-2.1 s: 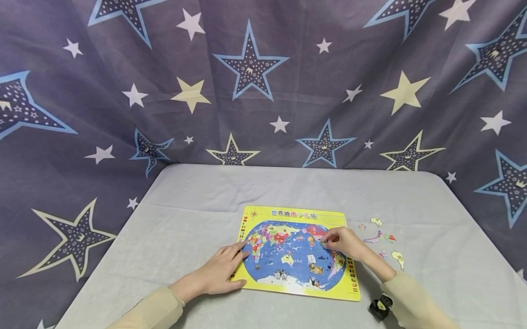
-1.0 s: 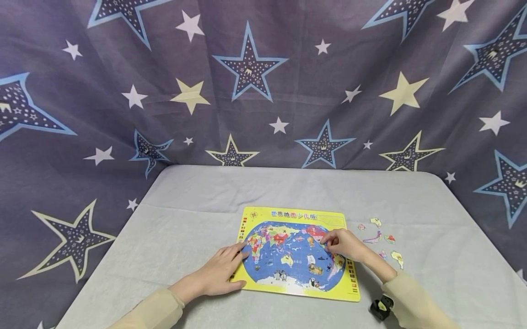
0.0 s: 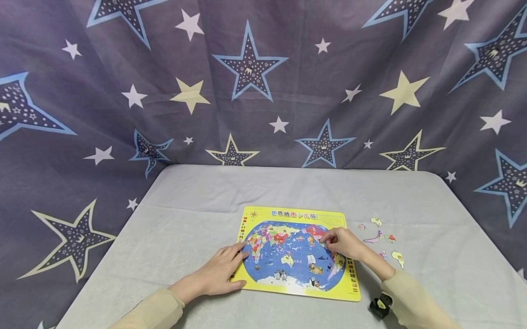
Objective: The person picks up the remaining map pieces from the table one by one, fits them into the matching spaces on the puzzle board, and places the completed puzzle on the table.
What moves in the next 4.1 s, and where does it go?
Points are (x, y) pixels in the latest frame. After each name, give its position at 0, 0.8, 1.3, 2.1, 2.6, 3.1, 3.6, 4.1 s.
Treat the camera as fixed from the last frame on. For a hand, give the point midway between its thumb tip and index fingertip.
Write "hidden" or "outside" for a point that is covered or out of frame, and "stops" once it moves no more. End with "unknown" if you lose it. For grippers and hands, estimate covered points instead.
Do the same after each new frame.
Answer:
right hand: (318, 243) (318, 242) (322, 242) (333, 240) (339, 238) (343, 234) (347, 231) (352, 229)

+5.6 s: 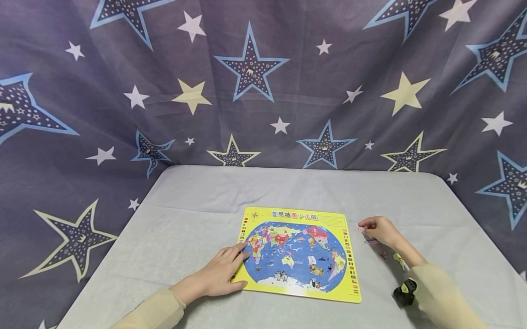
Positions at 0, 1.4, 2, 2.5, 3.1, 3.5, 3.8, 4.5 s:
small pink and green map piece: (362, 228) (361, 229) (353, 235) (348, 240) (342, 246) (339, 250) (337, 251) (335, 254)
right hand: (354, 227) (354, 228) (347, 232) (341, 237) (336, 244) (333, 247) (332, 249) (330, 250)

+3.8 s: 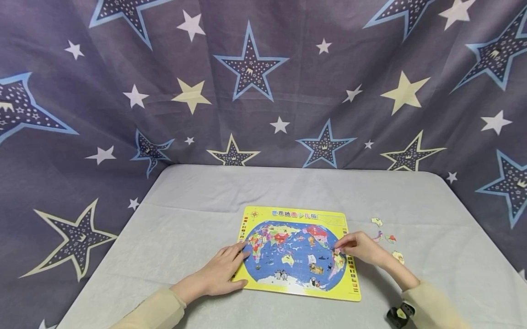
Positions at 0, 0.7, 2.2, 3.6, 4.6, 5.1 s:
right hand: (332, 248) (330, 249) (329, 251) (330, 251) (352, 249) (368, 248)

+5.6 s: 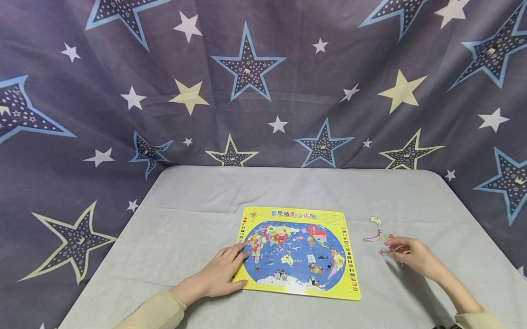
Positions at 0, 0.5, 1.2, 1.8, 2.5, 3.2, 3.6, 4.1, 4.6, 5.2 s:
right hand: (381, 249) (389, 250) (387, 248) (376, 239) (368, 238) (367, 239) (366, 240) (369, 237) (367, 233) (364, 225)

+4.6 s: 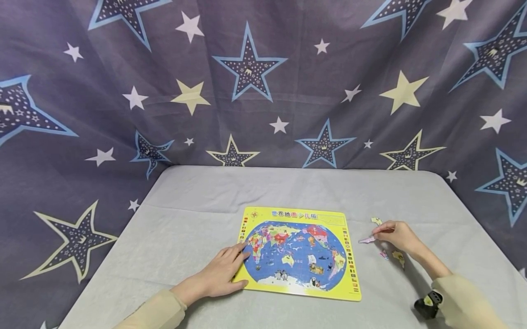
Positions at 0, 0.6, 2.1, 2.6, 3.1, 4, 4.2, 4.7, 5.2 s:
long pink map piece: (371, 239) (369, 237) (348, 254) (342, 261) (339, 264) (337, 267) stops
right hand: (368, 234) (365, 226) (343, 240) (336, 247) (332, 251) (329, 256) stops

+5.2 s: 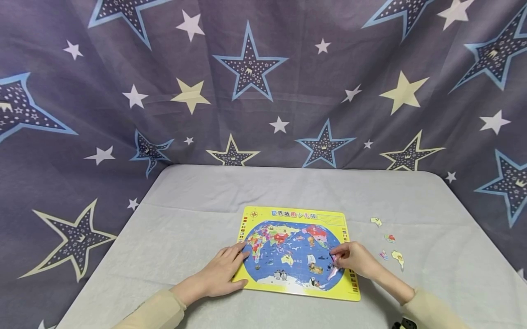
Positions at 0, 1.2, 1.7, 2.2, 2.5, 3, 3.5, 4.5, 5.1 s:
right hand: (325, 257) (325, 258) (325, 259) (325, 258) (328, 258) (341, 257) (350, 256) (383, 249) (389, 254)

